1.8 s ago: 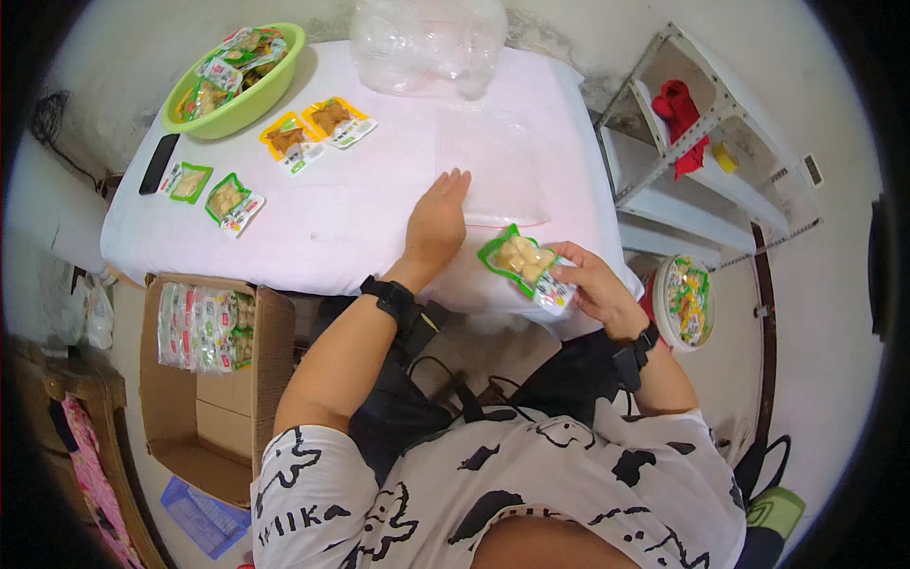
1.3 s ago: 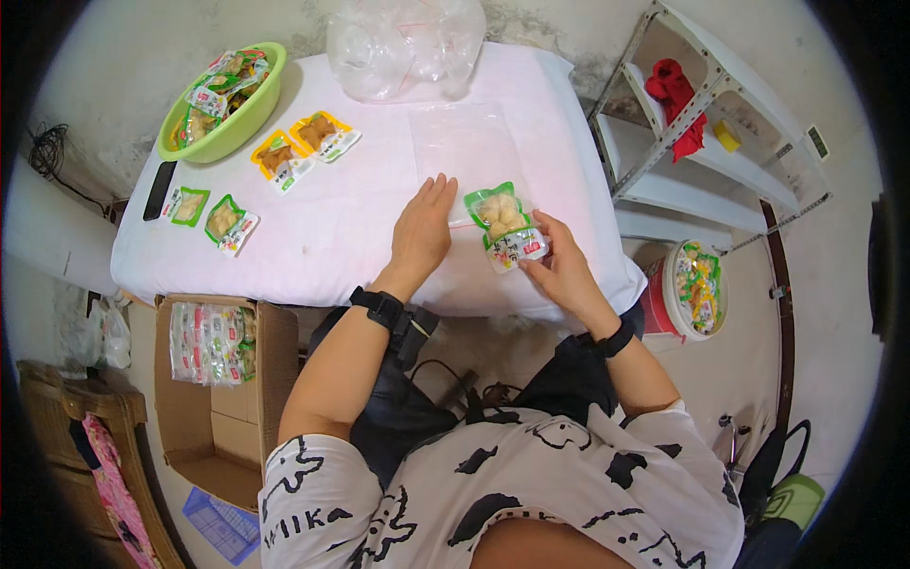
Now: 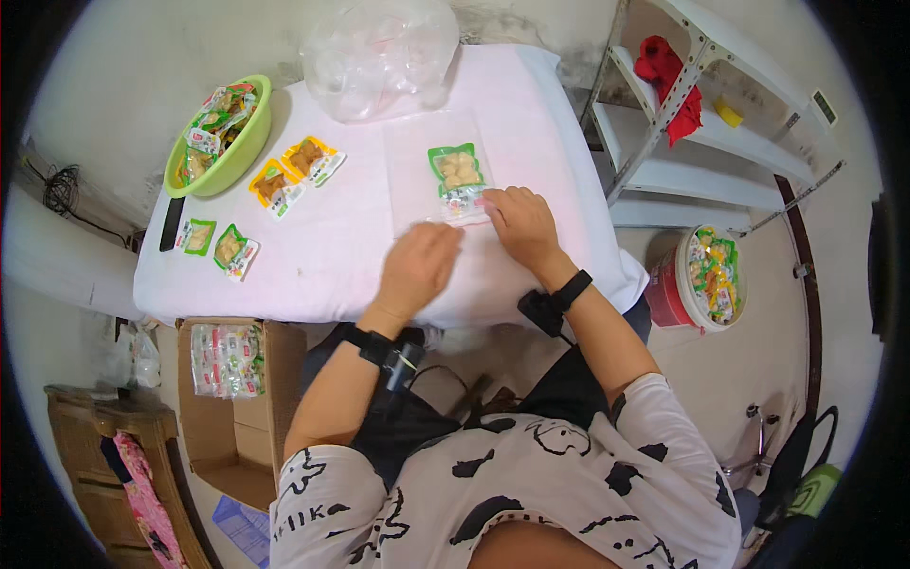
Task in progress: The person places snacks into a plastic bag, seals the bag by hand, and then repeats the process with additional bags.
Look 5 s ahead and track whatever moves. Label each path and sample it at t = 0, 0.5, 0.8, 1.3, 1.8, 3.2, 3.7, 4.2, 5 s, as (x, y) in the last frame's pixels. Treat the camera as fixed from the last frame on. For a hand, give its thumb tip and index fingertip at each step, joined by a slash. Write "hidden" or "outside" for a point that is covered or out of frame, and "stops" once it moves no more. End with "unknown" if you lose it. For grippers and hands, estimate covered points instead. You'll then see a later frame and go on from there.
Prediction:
clear zip bag: (438, 174) (453, 165) (457, 156) (459, 153) (462, 148) (451, 165) (429, 168) (429, 168) (458, 163)
green snack packet: (459, 181) (467, 170) (472, 156) (470, 137) (472, 128) stops
green snack packet: (236, 253) (236, 253) (236, 253) (236, 253) (236, 253) (236, 253) (235, 250) (254, 238) (478, 221)
left hand: (453, 258)/(456, 232) (470, 227)/(466, 201) (464, 205)/(465, 178) (464, 180)/(461, 154) (474, 185)/(473, 154) (450, 221)/(451, 211) (466, 212)/(467, 204) (455, 219)/(453, 203) (430, 211)/(431, 198)
right hand: (493, 210)/(491, 199) (489, 207)/(486, 201) (489, 208)/(488, 204) (490, 210)/(485, 202) (494, 204)/(487, 190) (514, 200)/(514, 183) (258, 249)/(275, 235) (283, 220)/(286, 212) (501, 223)/(495, 215)

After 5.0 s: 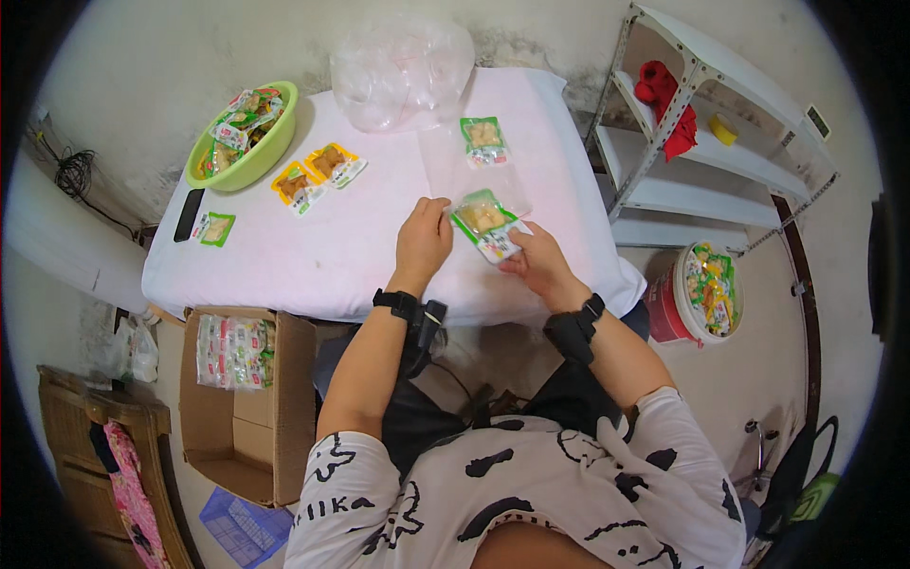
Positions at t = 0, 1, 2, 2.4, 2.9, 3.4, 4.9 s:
green snack packet: (489, 226) (469, 201) (453, 174) (465, 198) (457, 192) (448, 182) (443, 163)
left hand: (444, 216)/(446, 205) (437, 217)/(441, 201) (440, 217)/(447, 200) (460, 242)/(465, 225) (458, 239)/(460, 227) (461, 237)/(461, 227) (413, 204)/(406, 192)
right hand: (509, 230)/(504, 224) (488, 219)/(491, 202) (459, 209)/(457, 174) (506, 227)/(500, 198) (474, 231)/(457, 211) (459, 229)/(441, 200) (502, 260)/(494, 231)

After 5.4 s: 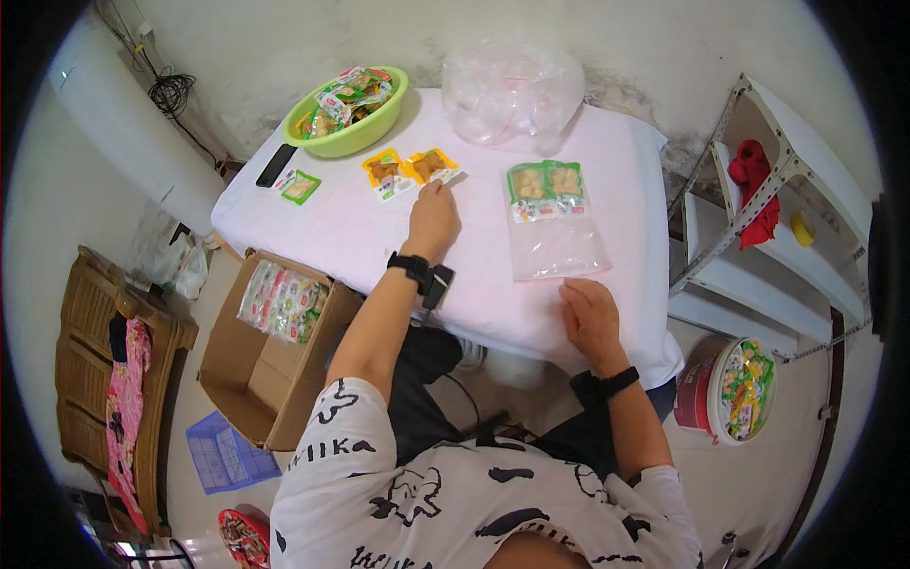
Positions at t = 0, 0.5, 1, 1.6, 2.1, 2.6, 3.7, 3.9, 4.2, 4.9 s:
yellow snack packet: (435, 169) (473, 273) (542, 326) (590, 295) (572, 232) (570, 209) (566, 190) stops
left hand: (448, 206)/(445, 195) (485, 337)/(479, 306) (496, 365)/(500, 341) (540, 285)/(555, 259) (544, 276)/(552, 257) (544, 275)/(552, 254) (541, 281)/(553, 257) stops
right hand: (564, 304)/(564, 289) (501, 310)/(497, 295) (563, 347)/(557, 328) (599, 318)/(595, 301) (579, 254)/(576, 240) (569, 239)/(565, 226) (580, 232)/(573, 213) (577, 225)/(572, 207) (585, 217)/(576, 203) (583, 246)/(575, 231)

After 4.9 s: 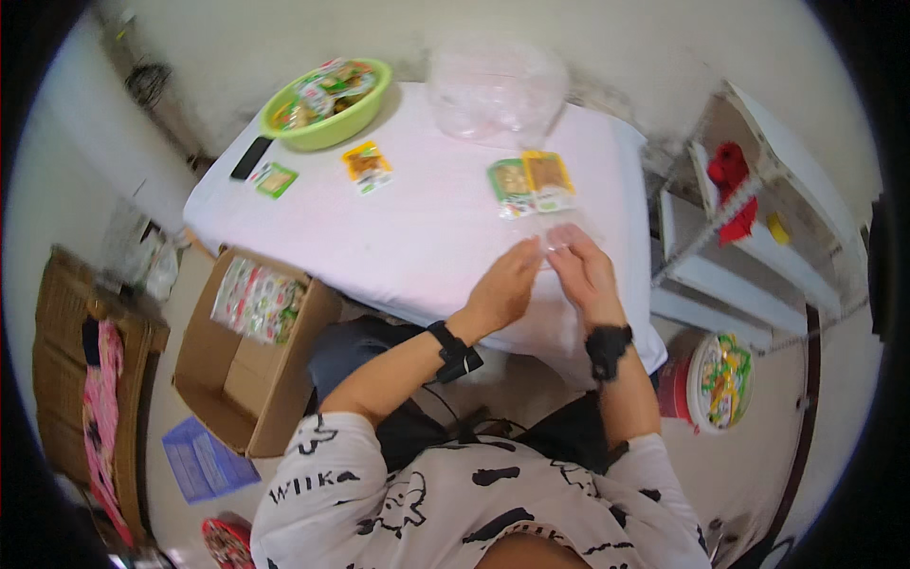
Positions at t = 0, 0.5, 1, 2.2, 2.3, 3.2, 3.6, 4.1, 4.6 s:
yellow snack packet: (367, 166) (367, 166) (372, 170) (579, 292) (575, 287) (527, 208) (518, 206) (518, 185) (511, 184)
left hand: (527, 278)/(538, 254) (536, 299)/(542, 282) (548, 301)/(561, 273) (521, 289)/(534, 252) stops
right hand: (569, 242)/(560, 227) (428, 187)/(430, 194) (385, 180)/(406, 176) (606, 297)/(598, 285) (599, 292)/(592, 280) (563, 237)/(556, 218) (545, 249)/(530, 225) (541, 215)/(535, 200) (532, 213)/(525, 201)

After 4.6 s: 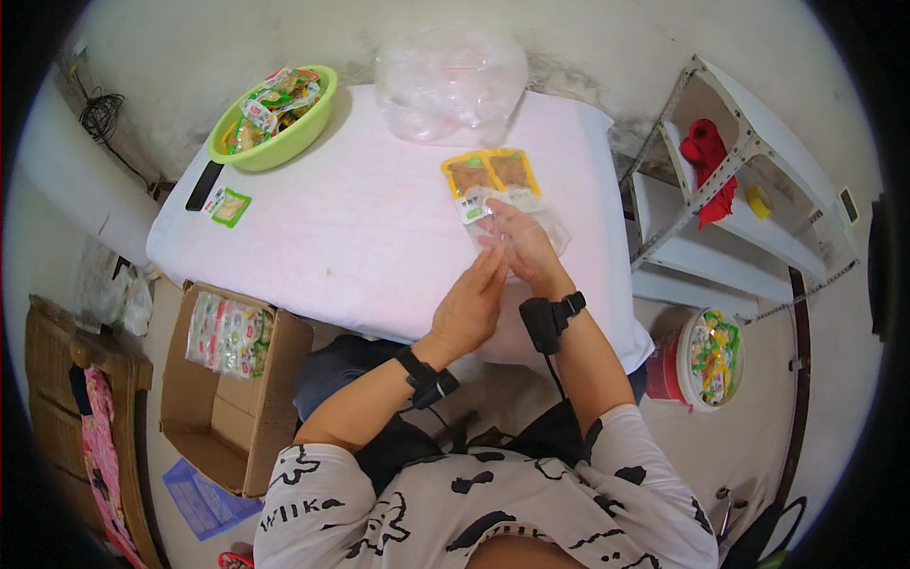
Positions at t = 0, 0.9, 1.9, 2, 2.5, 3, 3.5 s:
clear zip bag: (505, 205) (505, 214) (502, 202) (503, 198) (497, 155) (516, 167) (524, 257)
yellow snack packet: (515, 178) (515, 178) (515, 178) (515, 178) (522, 197) (529, 217) (535, 236)
yellow snack packet: (472, 185) (471, 178) (471, 178) (471, 178) (477, 197) (484, 217) (490, 236)
left hand: (491, 295)/(505, 260) (489, 222)/(495, 194) (463, 253)/(468, 244) (458, 239)/(461, 231) (443, 71)/(445, 79) (451, 141)/(454, 146) (479, 243)/(481, 243)
right hand: (497, 214)/(489, 201) (576, 252)/(579, 230) (565, 241)/(562, 235) (566, 230)/(564, 225) (566, 85)/(566, 86) (588, 149)/(582, 144) (588, 253)/(586, 243)

